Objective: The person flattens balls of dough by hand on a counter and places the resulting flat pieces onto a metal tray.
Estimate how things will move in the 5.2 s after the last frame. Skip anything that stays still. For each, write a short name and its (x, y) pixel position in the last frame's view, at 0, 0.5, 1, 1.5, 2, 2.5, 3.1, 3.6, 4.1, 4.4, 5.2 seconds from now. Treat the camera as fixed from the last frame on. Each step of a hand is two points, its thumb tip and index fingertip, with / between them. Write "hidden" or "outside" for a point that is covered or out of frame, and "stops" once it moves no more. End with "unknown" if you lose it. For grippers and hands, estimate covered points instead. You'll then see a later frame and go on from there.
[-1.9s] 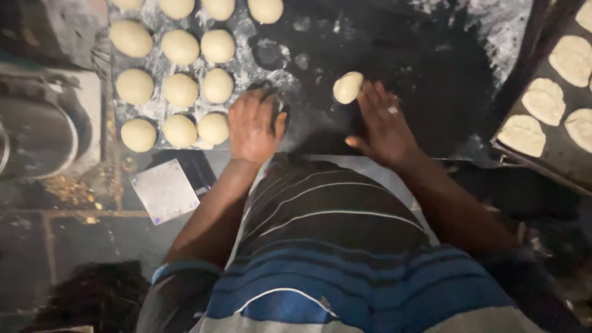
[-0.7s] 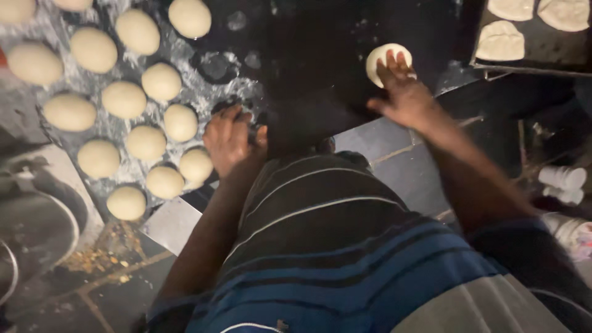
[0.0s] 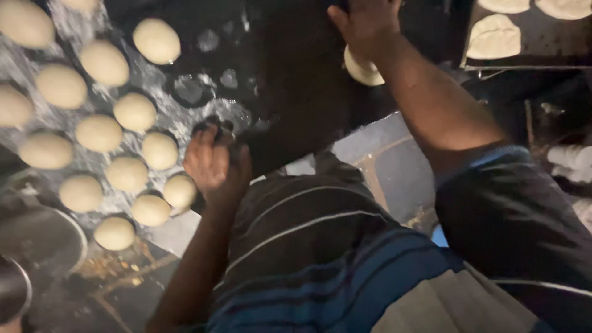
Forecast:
piece of dough: (366, 63) (360, 72) (373, 65) (363, 69) (361, 57) (361, 59) (358, 67) (341, 78) (480, 61) (476, 63) (465, 99)
left hand: (244, 150)/(232, 140) (246, 151)/(230, 143) (247, 151)/(233, 142) (248, 153)/(236, 144) (288, 146)/(285, 126) (342, 98)/(343, 95) (353, 94)/(349, 51) (338, 65)/(338, 52) (468, 48)/(473, 32) (476, 59)/(491, 29) (379, 120)/(386, 98)
right hand: (331, 23)/outside (339, 65)/(360, 23) (317, 58)/(346, 12) (342, 74)/(363, 34) (323, 122)/(336, 76) (371, 101)/(372, 98) (361, 93)/(374, 58) (376, 86)/(381, 65) (516, 54)/(530, 46) (507, 57)/(518, 43) outside

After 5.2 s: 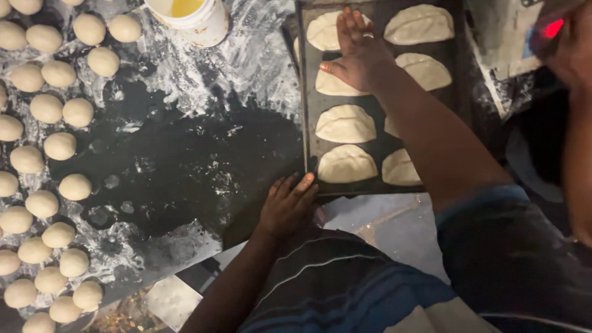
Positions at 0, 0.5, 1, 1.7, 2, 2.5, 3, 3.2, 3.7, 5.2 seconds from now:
left hand: (313, 205)/(314, 186) (309, 209)/(314, 188) (313, 207)/(318, 188) (311, 205)/(316, 189) (310, 210)/(314, 192) (313, 212)/(316, 196) (317, 212)/(320, 194) (319, 210)/(319, 193) (319, 208)/(321, 193) (322, 198)/(326, 186)
right hand: (324, 68)/(341, 14) (319, 75)/(332, 27) (314, 70)/(323, 26) (333, 108)/(347, 55) (330, 120)/(345, 69) (315, 123)/(325, 75) (319, 116)/(324, 76) (323, 120)/(334, 73) (387, 62)/(408, 17) (390, 100)/(419, 50)

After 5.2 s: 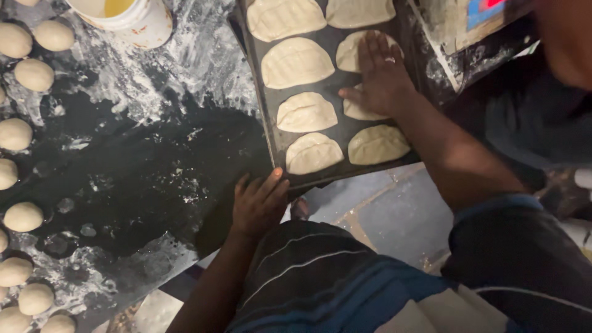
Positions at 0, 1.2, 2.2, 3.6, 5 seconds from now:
left hand: (284, 196)/(285, 183) (294, 199)/(295, 185) (297, 198)/(300, 187) (293, 198)/(293, 186) (307, 195)/(306, 181)
right hand: (343, 93)/(365, 42) (333, 118)/(348, 68) (300, 163)/(298, 114) (340, 145)/(354, 95) (352, 147)/(352, 109)

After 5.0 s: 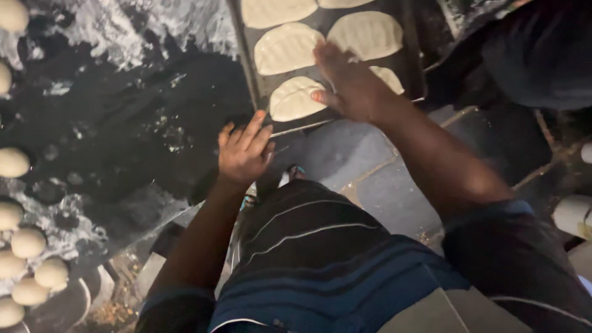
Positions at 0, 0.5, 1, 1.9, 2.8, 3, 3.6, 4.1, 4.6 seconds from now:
piece of dough: (385, 83) (385, 83) (385, 83) (385, 83) (364, 94) (361, 88) (361, 93) stops
left hand: (270, 145)/(268, 129) (268, 145)/(272, 132) (267, 143)/(272, 131) (266, 145)/(271, 133) (265, 143)/(266, 129) (267, 144)/(265, 130) (266, 144)/(266, 126) (261, 143)/(265, 128) (258, 148)/(262, 132)
right hand: (314, 92)/(318, 50) (311, 113)/(309, 111) (289, 108)/(293, 116) (312, 112)/(306, 108) (354, 100)/(353, 100) (377, 95)/(382, 96) (327, 83)/(335, 62) (284, 73)/(294, 30) (270, 48)/outside

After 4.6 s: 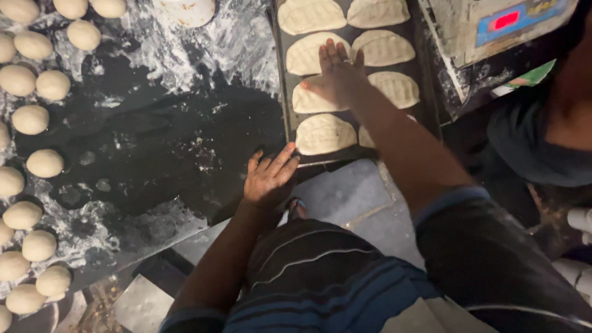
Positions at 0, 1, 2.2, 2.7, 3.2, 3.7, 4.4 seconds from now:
piece of dough: (377, 133) (377, 133) (377, 133) (377, 133) (377, 133) (377, 133) (413, 113)
dark metal baking tray: (352, 69) (352, 69) (352, 69) (352, 69) (352, 69) (352, 69) (415, 71)
left hand: (289, 171)/(295, 156) (291, 171)/(290, 155) (297, 176)/(300, 156) (300, 175)/(301, 155) (304, 175)/(306, 156) (312, 179)/(311, 159) (326, 152)/(331, 152)
right hand: (306, 82)/(324, 41) (351, 112)/(374, 69) (370, 102)/(395, 69) (350, 124)/(367, 87) (325, 164)/(345, 119) (352, 157)/(363, 118) (457, 71)/(458, 61)

